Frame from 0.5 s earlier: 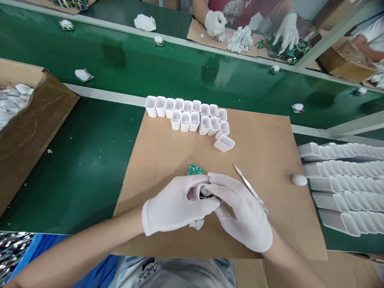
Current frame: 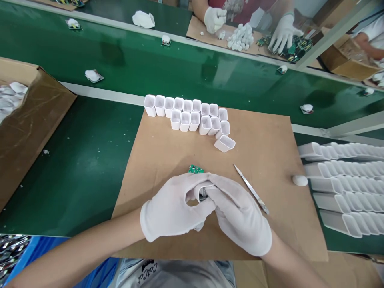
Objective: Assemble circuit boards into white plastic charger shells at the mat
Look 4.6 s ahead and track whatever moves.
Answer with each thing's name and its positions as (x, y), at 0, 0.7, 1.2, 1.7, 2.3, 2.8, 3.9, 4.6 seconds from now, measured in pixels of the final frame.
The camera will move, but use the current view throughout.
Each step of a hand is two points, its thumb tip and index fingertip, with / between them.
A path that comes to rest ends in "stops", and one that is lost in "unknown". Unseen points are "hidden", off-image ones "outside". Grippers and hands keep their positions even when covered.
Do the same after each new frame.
white charger shell with circuit board inside: (204, 193) (210, 201) (222, 201) (224, 207) (188, 239) (229, 167) (250, 99) hidden
left hand: (212, 197)/(213, 197) (225, 217)/(222, 191) (220, 205)/(220, 196) unknown
right hand: (216, 194)/(203, 193) (223, 205)/(211, 201) (216, 201)/(217, 195) (214, 193)/(204, 200) (214, 191)/(194, 198) (231, 155)/(242, 135) (250, 98)/(252, 98) (224, 142)/(214, 132)

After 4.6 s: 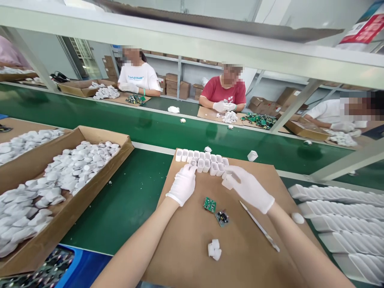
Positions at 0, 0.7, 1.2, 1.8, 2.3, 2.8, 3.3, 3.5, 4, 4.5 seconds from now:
empty white charger shell: (193, 165) (202, 182) stops
green circuit board: (209, 205) (209, 205) (209, 205) (209, 205) (209, 205) (214, 202) (220, 201) (221, 205) (224, 205) (226, 204)
bunch of soft white pads: (214, 250) (217, 253) (230, 234) (244, 228) (262, 239) (263, 239) (242, 188) (242, 192) (242, 198) (236, 206)
left hand: (193, 175)/(197, 169) (207, 189)/(210, 188) (234, 242)/(226, 238) (215, 191)/(209, 185) (206, 189)/(205, 181) (210, 209)/(223, 206) (226, 200)/(224, 186) (219, 193)/(229, 197) (221, 198)/(230, 192) (228, 202)/(231, 191)
right hand: (230, 177)/(223, 171) (221, 255)/(220, 251) (225, 243)/(233, 236) (245, 226)/(239, 219) (267, 238)/(251, 229) (257, 231)/(253, 238) (250, 186)/(237, 180) (245, 192)/(237, 185) (247, 203)/(241, 190) (234, 216)/(238, 201)

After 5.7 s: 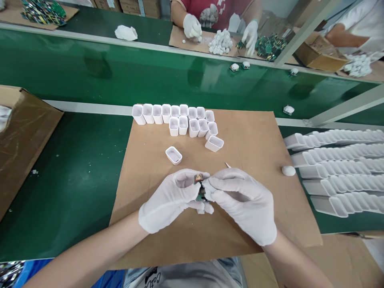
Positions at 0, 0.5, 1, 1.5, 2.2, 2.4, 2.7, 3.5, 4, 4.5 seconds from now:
green circuit board: (200, 188) (202, 192) (201, 193) (201, 191) (203, 192) (200, 194) (201, 195) (203, 196) (200, 194) (205, 201)
bunch of soft white pads: (209, 190) (210, 192) (210, 191) (210, 191) (213, 200) (212, 206) (213, 208) (212, 205) (200, 202) (202, 205)
left hand: (200, 187)/(209, 179) (205, 192)/(210, 182) (208, 201)/(205, 185) (209, 204)/(206, 181) (214, 201)/(214, 183) (213, 205)/(216, 184) (210, 206)/(213, 185) (211, 205)/(213, 184) (212, 210)/(215, 192) (213, 202)/(214, 203)
right hand: (209, 195)/(211, 185) (209, 199)/(212, 189) (210, 192)/(219, 200) (212, 199)/(212, 188) (205, 207)/(209, 205) (203, 207)/(201, 203) (202, 213)/(203, 202) (202, 217)/(220, 187) (201, 208)/(204, 186) (201, 216)/(199, 189)

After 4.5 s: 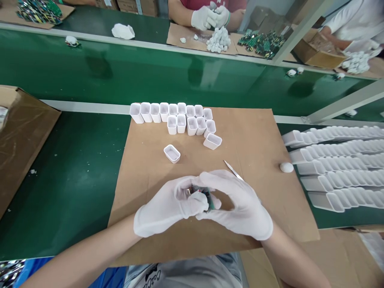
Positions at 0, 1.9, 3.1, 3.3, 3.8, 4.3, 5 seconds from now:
green circuit board: (202, 197) hidden (211, 200) (192, 202) (196, 199) (200, 187) (198, 193)
bunch of soft white pads: (199, 201) hidden (210, 200) (203, 211) (205, 205) (205, 193) (205, 205)

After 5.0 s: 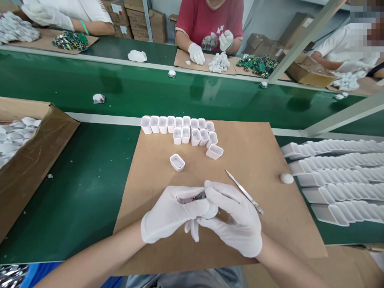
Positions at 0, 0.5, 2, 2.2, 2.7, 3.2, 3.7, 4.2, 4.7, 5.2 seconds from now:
green circuit board: (203, 198) (208, 205) (201, 211) (199, 209) (208, 198) (205, 200) (208, 201) (210, 198) (209, 203) (206, 203)
bunch of soft white pads: (209, 209) (206, 209) (203, 216) (202, 212) (212, 199) (207, 209) (211, 211) (212, 205) (209, 208) (208, 208)
left hand: (212, 202)/(208, 216) (209, 196)/(203, 221) (211, 204)/(204, 221) (210, 205)/(203, 220) (215, 204)/(215, 206) (214, 213)/(210, 215) (216, 208)/(217, 218) (218, 203)/(216, 221) (210, 201)/(212, 226) (199, 195)/(209, 220)
right hand: (202, 214)/(209, 192) (208, 211)/(203, 193) (194, 228)/(192, 198) (196, 223)/(193, 192) (214, 197)/(208, 186) (213, 209)/(210, 199) (212, 195)/(216, 195) (229, 190)/(208, 188) (213, 210)/(209, 195) (209, 235)/(210, 195)

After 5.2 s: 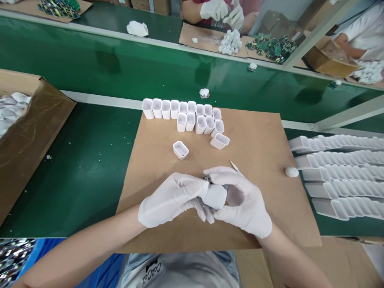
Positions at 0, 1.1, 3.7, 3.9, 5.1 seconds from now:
green circuit board: (212, 192) (214, 198) hidden (213, 179) (212, 188)
bunch of soft white pads: (215, 197) (216, 207) hidden (213, 182) (212, 193)
left hand: (206, 183)/(215, 209) (219, 197)/(211, 214) unknown
right hand: (214, 224)/(218, 184) (209, 211)/(212, 188) (202, 201)/(226, 151) (210, 193)/(231, 159) (210, 198)/(219, 178)

